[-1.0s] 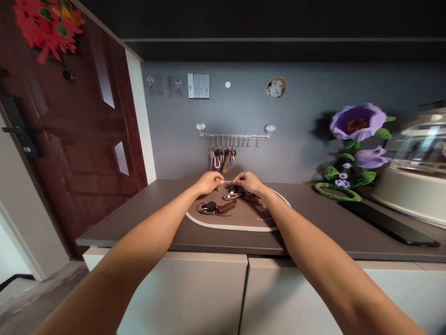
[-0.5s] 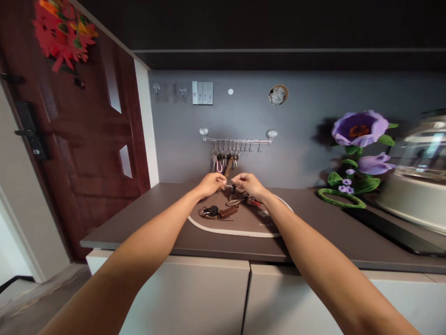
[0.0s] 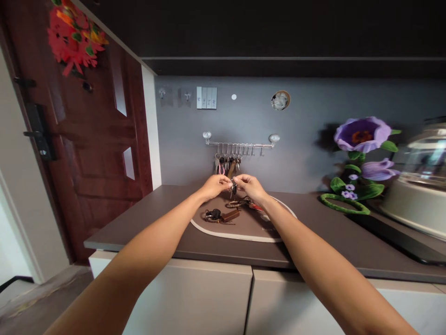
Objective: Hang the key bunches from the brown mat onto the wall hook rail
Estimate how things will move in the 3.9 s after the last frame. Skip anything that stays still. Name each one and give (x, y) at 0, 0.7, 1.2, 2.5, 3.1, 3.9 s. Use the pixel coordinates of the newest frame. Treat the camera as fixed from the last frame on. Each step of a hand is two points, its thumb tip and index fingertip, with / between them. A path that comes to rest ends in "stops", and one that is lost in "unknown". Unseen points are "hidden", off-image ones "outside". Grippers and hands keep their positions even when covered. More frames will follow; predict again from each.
small key bunch with black-headed key: (233, 187) (232, 180) (233, 180) (245, 163) (243, 166) (243, 166)
left hand: (234, 185)/(232, 185) (231, 175)/(230, 176) (232, 175)/(231, 176) (228, 177)/(227, 178) (226, 177)/(225, 175) (216, 202)/(217, 201)
right hand: (234, 179)/(235, 182) (234, 177)/(233, 179) (237, 176)/(235, 176) (247, 154)/(249, 156) (247, 165)/(247, 162) (234, 197)/(232, 196)

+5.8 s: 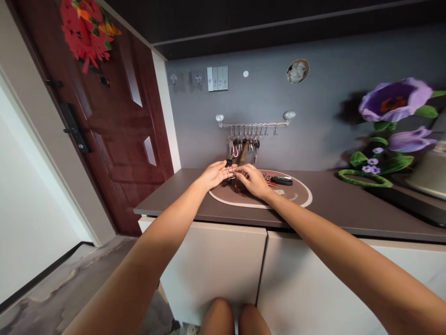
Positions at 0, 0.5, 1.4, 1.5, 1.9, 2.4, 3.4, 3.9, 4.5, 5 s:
key bunch with brown leather fob: (233, 175) (234, 172) (247, 169) (248, 168) (264, 161) (268, 145) (264, 145) (266, 150) (270, 147) (270, 147)
large key bunch with black fob and metal clip: (279, 181) (279, 181) (279, 181) (279, 181) (279, 181) (279, 181) (279, 181) (279, 181) (272, 179) (267, 180)
left hand: (226, 162)/(226, 163) (228, 160)/(227, 162) (238, 169)/(237, 168) (239, 169)/(239, 169) (246, 163)/(245, 163) (250, 161)/(252, 164) (250, 166)/(251, 169) (254, 170)/(256, 171) (261, 181)/(263, 180) (260, 182)/(258, 186)
right hand: (237, 174)/(234, 172) (237, 173)/(237, 177) (251, 162)/(248, 164) (252, 161)/(249, 163) (263, 151)/(262, 154) (269, 134)/(268, 138) (266, 136)/(267, 139) (265, 143)/(267, 142) (268, 156)/(268, 153) (271, 167)/(267, 164)

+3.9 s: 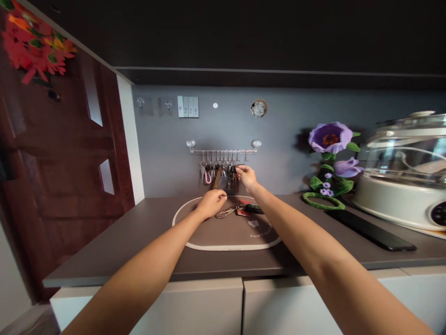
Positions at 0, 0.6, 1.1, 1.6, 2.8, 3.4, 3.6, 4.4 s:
large key bunch with black fob and metal clip: (241, 208) (246, 209) (243, 211) (240, 209) (228, 195) (227, 194) (229, 194) (238, 197)
key ring with red tag: (241, 212) (241, 212) (241, 212) (241, 212) (227, 205) (229, 203) (233, 201) hidden
left hand: (226, 198)/(228, 199) (233, 210)/(236, 208) (232, 211)/(231, 215) (230, 201)/(230, 204) (217, 182)/(219, 186) (217, 182)/(219, 184) (216, 181)/(218, 183) (227, 189)/(229, 195)
right hand: (236, 168)/(238, 167) (239, 182)/(239, 179) (242, 193)/(239, 191) (241, 193)/(236, 190) (236, 190)/(233, 188) (231, 193)/(229, 194) (233, 191)/(231, 193) (245, 179)/(243, 183)

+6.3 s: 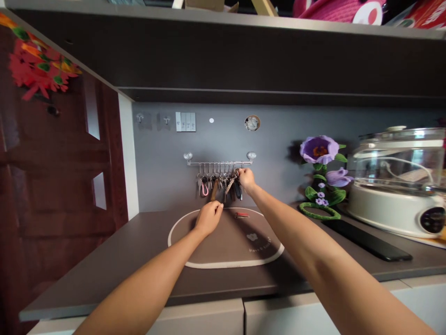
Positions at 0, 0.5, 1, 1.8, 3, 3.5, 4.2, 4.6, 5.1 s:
key ring with red tag: (242, 215) (242, 215) (242, 215) (242, 215) (237, 217) (237, 213) (241, 207) (248, 194) (247, 177)
left hand: (221, 205)/(222, 212) (222, 205)/(222, 212) (221, 205)/(221, 213) (223, 212)/(225, 214) (223, 216)/(224, 215) stops

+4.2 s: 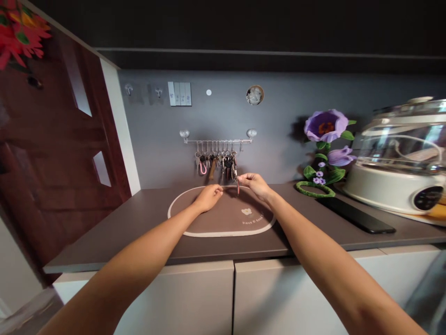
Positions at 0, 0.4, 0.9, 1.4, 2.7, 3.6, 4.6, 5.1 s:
key ring with red tag: (238, 184) (245, 172) (246, 156) (245, 157) (242, 157) (242, 158) hidden hidden
key bunch with pink loop: (203, 166) (203, 166) (203, 166) (203, 166) (203, 166) (203, 166) (208, 153) (207, 149)
key bunch with tan strap: (213, 169) (213, 169) (213, 169) (213, 169) (213, 169) (213, 169) (216, 157) (214, 150)
left hand: (221, 193)/(223, 192) (222, 193)/(224, 192) (222, 193)/(224, 192) (222, 193)/(224, 192) (211, 205)/(195, 173) (205, 156)/(201, 157) (209, 144)/(215, 140) (204, 143)/(210, 140)
right hand: (238, 178)/(239, 180) (245, 164)/(246, 168) (247, 148)/(247, 150) (245, 149)/(245, 151) (234, 204)/(245, 173) (242, 151)/(242, 155) unknown

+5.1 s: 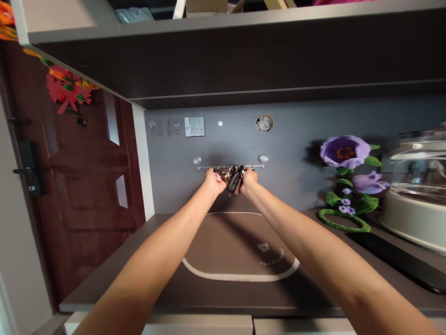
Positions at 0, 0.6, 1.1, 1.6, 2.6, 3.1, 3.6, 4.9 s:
key bunch with pink loop: (218, 177) (200, 230) (197, 238) (196, 238) (192, 238) stops
key bunch with tan strap: (225, 177) (213, 233) (213, 231) (213, 231) (213, 231) (213, 231) (213, 231) hidden
left hand: (215, 170)/(221, 168) (210, 216)/(208, 213) (205, 229)/(210, 219) (201, 207)/(197, 229) (202, 208)/(200, 211) (204, 213)/(207, 213) (201, 224)/(207, 222) (200, 209)/(204, 210)

